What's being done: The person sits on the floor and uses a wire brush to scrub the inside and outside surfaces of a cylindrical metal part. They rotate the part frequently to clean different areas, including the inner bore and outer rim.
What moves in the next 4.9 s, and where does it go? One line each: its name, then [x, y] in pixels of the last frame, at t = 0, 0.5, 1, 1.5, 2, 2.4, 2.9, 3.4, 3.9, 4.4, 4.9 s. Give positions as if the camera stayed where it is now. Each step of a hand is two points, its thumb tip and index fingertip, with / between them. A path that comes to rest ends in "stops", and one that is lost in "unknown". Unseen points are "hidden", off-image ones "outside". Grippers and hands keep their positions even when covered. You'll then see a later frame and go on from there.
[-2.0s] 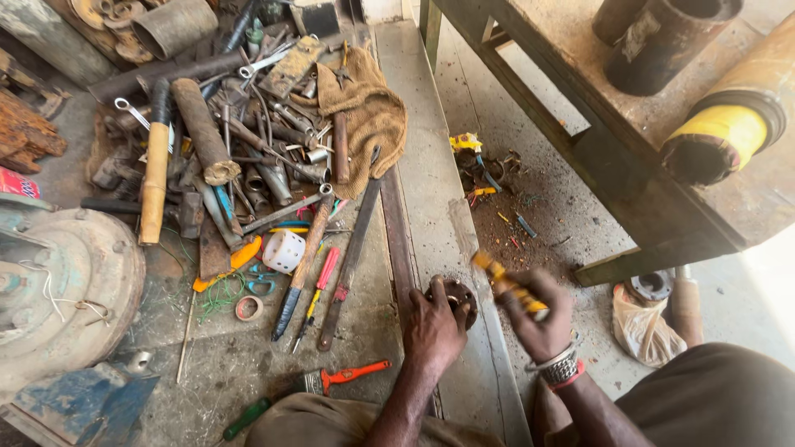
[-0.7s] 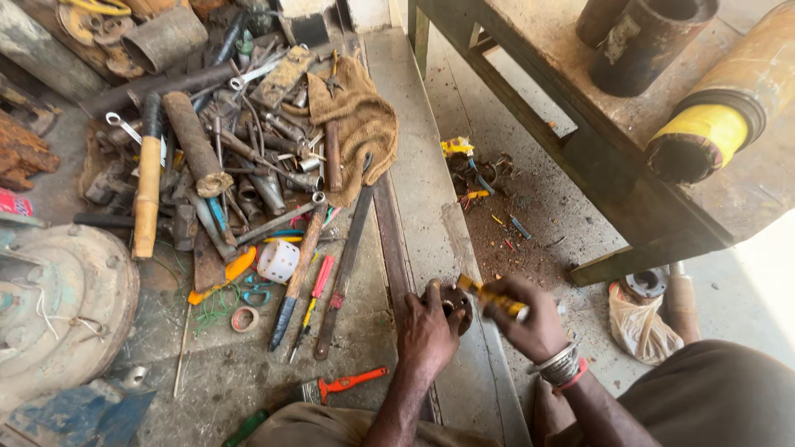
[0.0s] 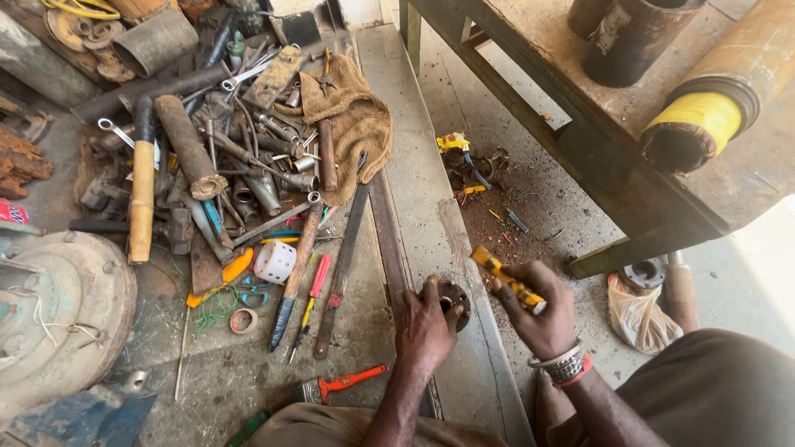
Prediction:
rusty cylindrical metal part with holes: [447, 305] [447, 306] [446, 305] [445, 306] [436, 304] [417, 302] [423, 306] [426, 308] [426, 306] [427, 309] [431, 303]
yellow metal chisel: [508, 279] [510, 278] [506, 281] [508, 292] [506, 295] [489, 326] [481, 324] [484, 322] [488, 326] [488, 327] [492, 305]
left hand: [460, 308]/[431, 279] [460, 308]/[431, 277] [458, 308]/[430, 278] [451, 312]/[431, 260] [434, 298]/[418, 282] [401, 287]/[404, 280] [407, 295]/[416, 290] [411, 293]/[419, 290] [410, 293]/[419, 290] [410, 294]/[419, 291] [451, 313]/[416, 289]
right hand: [492, 292]/[499, 282] [496, 291]/[503, 281] [493, 287]/[499, 281] [496, 294]/[498, 289] [493, 298]/[498, 290] [483, 332]/[481, 325] [473, 327]/[471, 324] [478, 324]/[478, 320] [480, 326]/[480, 322] [479, 327]/[479, 324] [485, 305]/[484, 300]

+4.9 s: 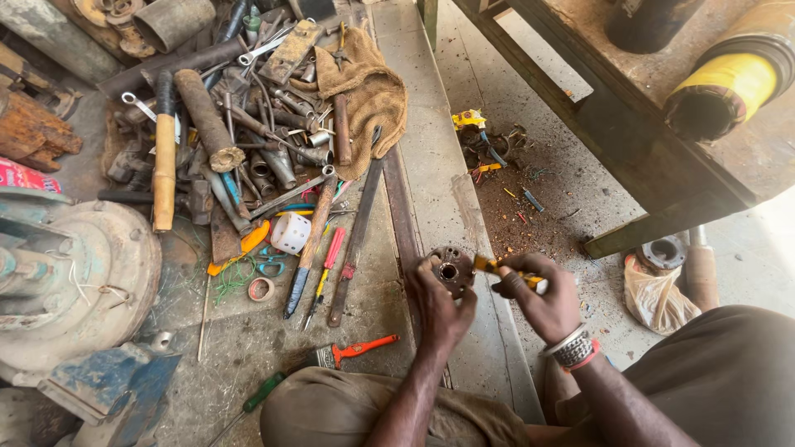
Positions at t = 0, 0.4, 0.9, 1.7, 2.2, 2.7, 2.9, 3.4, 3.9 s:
rusty cylindrical metal part with holes: [448, 272] [451, 276] [463, 281] stops
left hand: [468, 282]/[434, 258] [463, 312]/[455, 236] [483, 310]/[435, 255] [481, 312]/[433, 257] [481, 309]/[432, 256] stops

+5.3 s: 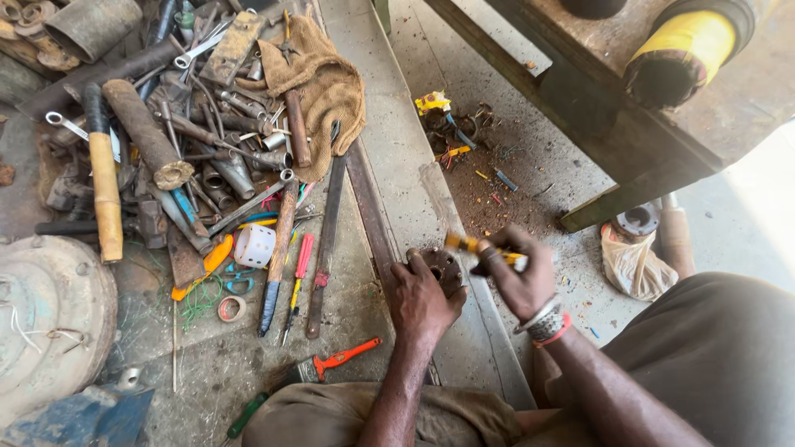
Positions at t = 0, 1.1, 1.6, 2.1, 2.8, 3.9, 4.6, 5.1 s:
yellow metal chisel: [486, 251] [512, 269] [502, 247] [494, 259] [483, 263] [491, 252] [485, 260] [483, 263]
left hand: [463, 292]/[407, 251] [476, 288]/[423, 243] [475, 283]/[427, 256] [472, 279]/[425, 254] [470, 275]/[424, 256] [470, 271]/[422, 256] [472, 269]/[422, 264] [467, 268]/[412, 252]
right hand: [481, 245]/[483, 249] [512, 259]/[513, 263] [496, 247]/[498, 251] [487, 251]/[487, 255] [485, 256]/[487, 263] [488, 256]/[493, 265] [480, 259]/[484, 266] [476, 263]/[481, 270]

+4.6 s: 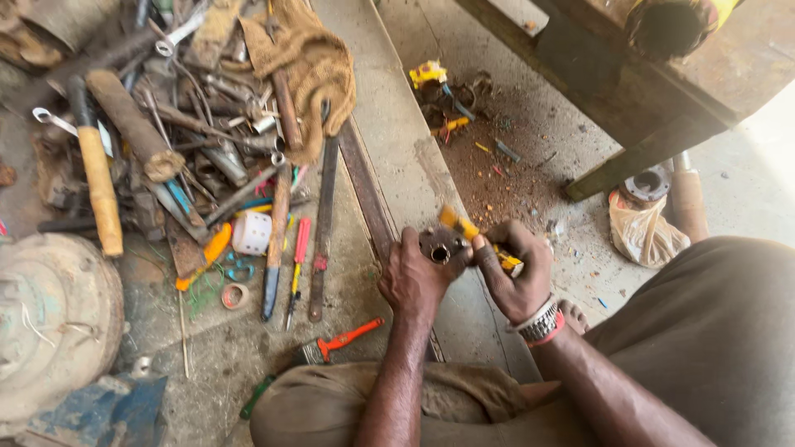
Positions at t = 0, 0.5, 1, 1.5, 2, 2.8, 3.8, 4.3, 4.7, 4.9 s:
rusty cylindrical metal part with holes: [440, 252] [440, 252] [442, 252] [449, 252] [452, 251] [457, 247] stops
yellow metal chisel: [481, 240] [478, 243] [478, 239] [483, 256] [487, 260] [489, 258] [488, 258] [485, 252] stops
left hand: [470, 249]/[420, 246] [466, 248]/[411, 234] [465, 249]/[417, 246] [460, 268]/[428, 227] [463, 264]/[427, 225] [469, 260]/[428, 224] [467, 257]/[429, 224] [470, 258]/[431, 225] [467, 255]/[430, 221] [467, 259]/[437, 224]
right hand: [476, 239]/[480, 247] [471, 244]/[477, 250] [472, 242]/[478, 244] [481, 260]/[493, 262] [483, 261]/[492, 261] [482, 263]/[492, 263] [482, 261]/[493, 259] [483, 251]/[495, 254] [479, 250]/[489, 253] [482, 244]/[490, 242]

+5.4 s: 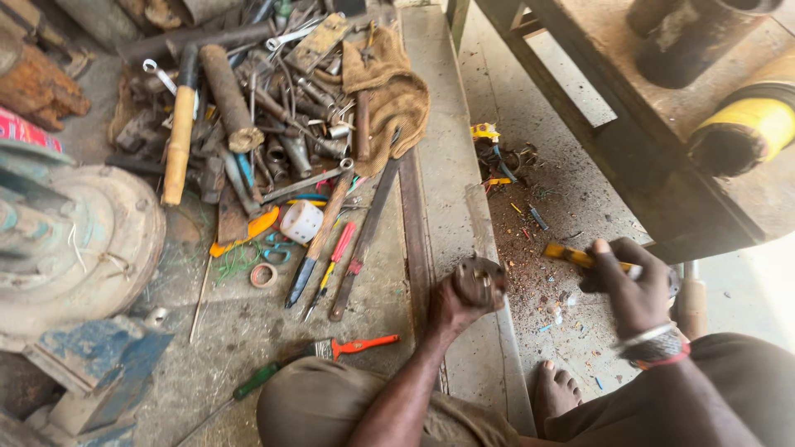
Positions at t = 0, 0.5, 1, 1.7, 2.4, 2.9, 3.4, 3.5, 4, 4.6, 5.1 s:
rusty cylindrical metal part with holes: [479, 284] [475, 275] [476, 286] [461, 286] [473, 288] [474, 285] [469, 287] [472, 286] stops
yellow metal chisel: [589, 261] [582, 257] [568, 265] [552, 285] [524, 340] [523, 341] [542, 292] [521, 293] [514, 292] [520, 290] [523, 284]
left hand: [503, 298]/[479, 259] [494, 310]/[480, 265] [499, 294]/[462, 258] [481, 297]/[450, 270] [478, 320]/[438, 249] [472, 315]/[483, 280] [491, 322]/[454, 246] [494, 320]/[464, 251] stops
right hand: [599, 242]/[589, 253] [598, 246]/[586, 256] [576, 254]/[568, 262] [547, 276]/[551, 286] [509, 347]/[508, 338] [508, 349]/[501, 334] [531, 291]/[524, 282] [516, 296]/[514, 284] [509, 297]/[508, 288] [508, 292]/[507, 284] [512, 289]/[512, 280]

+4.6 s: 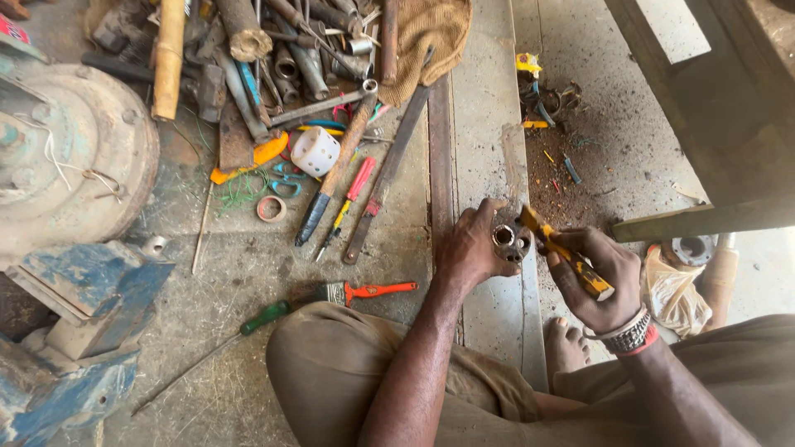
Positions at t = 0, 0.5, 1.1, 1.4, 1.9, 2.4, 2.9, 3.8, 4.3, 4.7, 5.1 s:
yellow metal chisel: [565, 252] [570, 246] [557, 251] [565, 253] [566, 268] [560, 263] [563, 261] [567, 250] [562, 251] [583, 255] [561, 261]
left hand: [521, 275]/[493, 202] [518, 274]/[496, 202] [519, 270]/[496, 199] [529, 273]/[496, 198] [512, 266]/[509, 196] [491, 251]/[498, 199] [504, 263]/[499, 202] [506, 262]/[498, 203] [508, 263]/[500, 201] [510, 265]/[499, 202] [491, 255]/[498, 198]
right hand: [550, 253]/[550, 244] [556, 250]/[556, 240] [553, 253]/[551, 246] [550, 253]/[551, 243] [561, 263]/[560, 252] [556, 261]/[553, 254] [557, 252]/[553, 249] [567, 243]/[562, 237] [557, 246]/[556, 236] [565, 246]/[561, 239] [561, 259]/[553, 251]

